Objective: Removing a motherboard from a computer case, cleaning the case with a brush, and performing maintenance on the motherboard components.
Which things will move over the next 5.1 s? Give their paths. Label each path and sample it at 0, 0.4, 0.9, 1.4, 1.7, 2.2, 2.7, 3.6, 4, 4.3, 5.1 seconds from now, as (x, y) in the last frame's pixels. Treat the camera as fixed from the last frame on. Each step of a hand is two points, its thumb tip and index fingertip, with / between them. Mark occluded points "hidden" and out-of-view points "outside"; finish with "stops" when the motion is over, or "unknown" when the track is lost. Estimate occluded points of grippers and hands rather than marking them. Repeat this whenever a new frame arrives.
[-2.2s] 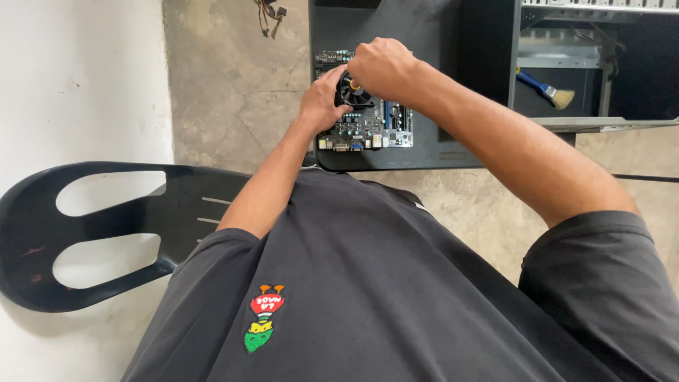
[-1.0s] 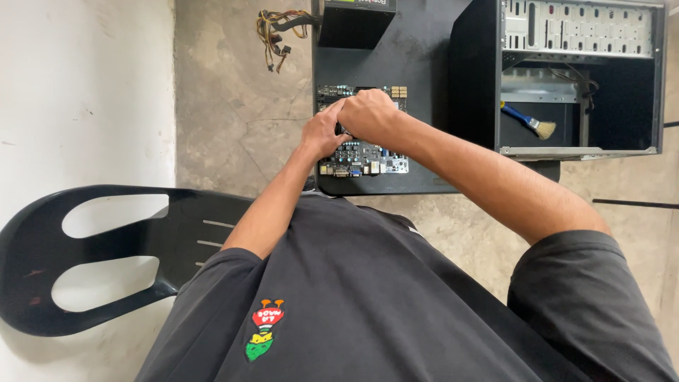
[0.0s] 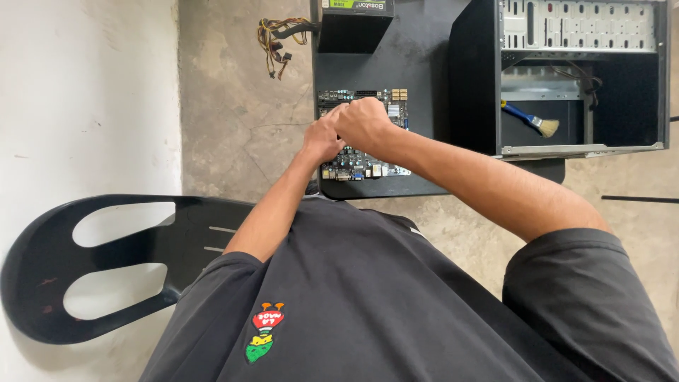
left hand: (349, 137)/(348, 114) (345, 137)/(343, 128) (346, 137)/(343, 128) (347, 137)/(345, 128) (348, 137)/(346, 128) (349, 137)/(345, 122) (346, 137)/(343, 120) (348, 137)/(344, 117) (353, 136)/(346, 122) stops
right hand: (350, 126)/(348, 116) (351, 126)/(345, 117) (350, 127)/(345, 112) (344, 129)/(337, 120) (341, 125)/(335, 118) (342, 125)/(339, 120) (344, 124)/(341, 118) (345, 125)/(342, 119) (341, 128)/(335, 121) stops

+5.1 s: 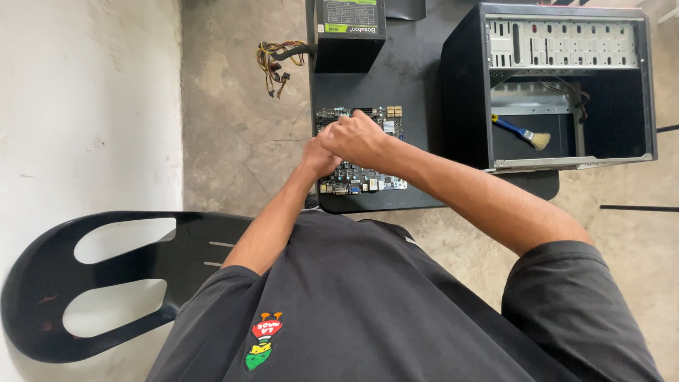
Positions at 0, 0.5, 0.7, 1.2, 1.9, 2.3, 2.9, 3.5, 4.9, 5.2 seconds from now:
left hand: (349, 153)/(346, 133) (352, 154)/(350, 135) (355, 155)/(352, 135) (351, 158)/(351, 126) (352, 155)/(349, 117) stops
right hand: (339, 142)/(332, 139) (342, 140)/(339, 136) (336, 139)/(332, 137) (360, 127)/(368, 130) (371, 134)/(389, 132) (375, 136)/(383, 144) (373, 150)/(374, 137) (365, 139)/(372, 137) (360, 148)/(355, 141) (365, 149)/(350, 130)

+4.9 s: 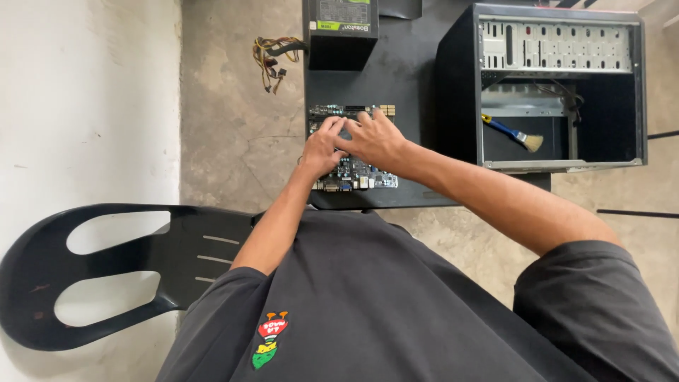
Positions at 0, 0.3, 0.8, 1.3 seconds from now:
left hand: (347, 155)/(347, 120) (347, 155)/(347, 118) (347, 154)/(346, 118) (354, 148)/(339, 102)
right hand: (354, 146)/(349, 139) (358, 148)/(344, 129) (365, 127)/(356, 125) (440, 138)/(439, 127)

